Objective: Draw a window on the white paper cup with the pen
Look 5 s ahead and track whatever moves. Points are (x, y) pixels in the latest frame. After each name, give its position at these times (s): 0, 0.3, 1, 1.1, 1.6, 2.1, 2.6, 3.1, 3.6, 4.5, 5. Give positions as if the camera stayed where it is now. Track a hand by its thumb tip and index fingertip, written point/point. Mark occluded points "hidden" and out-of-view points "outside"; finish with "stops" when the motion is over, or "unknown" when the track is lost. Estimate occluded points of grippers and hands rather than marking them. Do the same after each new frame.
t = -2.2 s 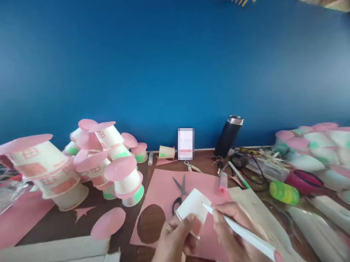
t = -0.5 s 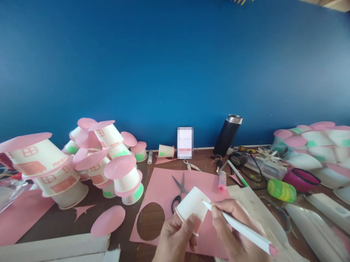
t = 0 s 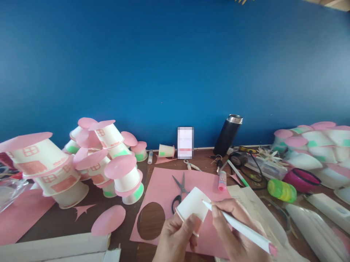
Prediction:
white pen with pink end: (240, 227) (239, 227) (239, 227) (239, 227) (238, 229) (238, 230) (237, 231) (236, 232) (235, 234) (245, 229) (243, 227)
right hand: (214, 209)/(213, 214) (214, 210)/(213, 214) (214, 210)/(214, 215) (214, 210)/(214, 215) (212, 212)/(212, 217) (212, 213)/(212, 218) (210, 215)/(211, 220) (209, 217)/(210, 222) (209, 218)/(209, 222) (218, 210)/(218, 216) (216, 209)/(216, 217)

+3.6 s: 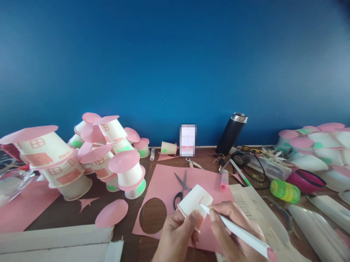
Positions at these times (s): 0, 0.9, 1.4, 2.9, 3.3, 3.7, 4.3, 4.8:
white pen with pink end: (238, 231) (249, 227) (247, 225) (244, 224) stops
left hand: (196, 208)/(200, 230) (197, 209)/(198, 230) (196, 208)/(199, 230) (195, 208)/(197, 229) (194, 208)/(196, 230) (192, 207)/(196, 228) (190, 206)/(191, 223) (192, 205)/(190, 220)
right hand: (212, 214)/(212, 219) (222, 207)/(221, 213) (220, 206)/(219, 214) stops

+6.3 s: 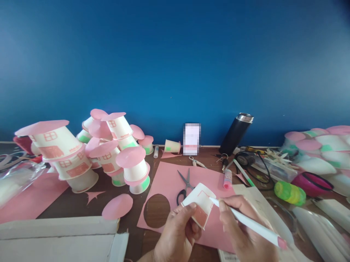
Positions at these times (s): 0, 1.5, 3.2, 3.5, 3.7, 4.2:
white pen with pink end: (247, 221) (244, 226) (247, 229) (256, 228) (251, 230) (244, 228)
left hand: (196, 202)/(194, 214) (196, 202)/(194, 217) (196, 201)/(196, 215) (197, 202)/(197, 214) (199, 203)/(199, 219) (201, 204)/(201, 223)
right hand: (221, 204)/(222, 211) (217, 208)/(218, 217) (219, 210)/(219, 218) (229, 208)/(227, 213) (222, 209)/(221, 215) (217, 209)/(217, 216)

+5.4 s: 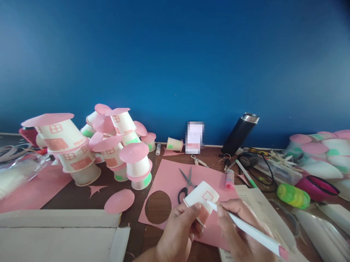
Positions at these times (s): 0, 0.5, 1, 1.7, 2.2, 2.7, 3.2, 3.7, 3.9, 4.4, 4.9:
white pen with pink end: (247, 228) (246, 228) (255, 230) (255, 226) (252, 225) stops
left hand: (202, 202)/(201, 219) (197, 199)/(199, 214) (199, 200)/(198, 213) (205, 203)/(202, 220) (206, 204)/(203, 222) (205, 204)/(203, 223) (206, 204)/(204, 221) (205, 203)/(203, 219) stops
right hand: (219, 208)/(219, 215) (218, 208)/(219, 217) (225, 209)/(225, 214) (227, 204)/(225, 212) stops

